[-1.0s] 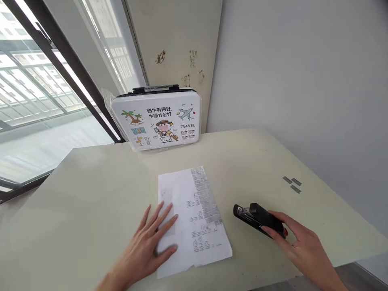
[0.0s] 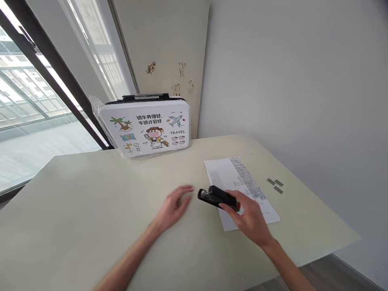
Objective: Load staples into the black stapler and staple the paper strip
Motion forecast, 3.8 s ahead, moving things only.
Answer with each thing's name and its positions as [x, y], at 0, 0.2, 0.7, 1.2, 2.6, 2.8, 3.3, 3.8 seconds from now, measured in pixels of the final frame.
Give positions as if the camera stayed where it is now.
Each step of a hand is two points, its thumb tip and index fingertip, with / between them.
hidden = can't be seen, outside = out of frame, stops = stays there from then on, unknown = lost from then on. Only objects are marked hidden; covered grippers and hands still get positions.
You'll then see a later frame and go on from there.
black stapler: [218, 198] [189, 191] [180, 185] [179, 186] [178, 185] [179, 185] [179, 178] [163, 172]
small gray staple strip: hidden hidden hidden hidden hidden [152, 190] [152, 193] [158, 195]
left hand: [191, 197]/[194, 191] [160, 183]/[165, 187] [155, 180]/[159, 185] [139, 179]/[145, 179] [152, 183]/[155, 176] [160, 186]/[162, 176] [156, 186]/[156, 186] [154, 184]/[162, 182]
right hand: [222, 204]/[221, 196] [193, 193]/[191, 187] [192, 179]/[185, 178] [190, 180]/[185, 180] [190, 190]/[181, 187] [189, 190]/[182, 185] [179, 181]/[182, 175] [166, 173]/[166, 167]

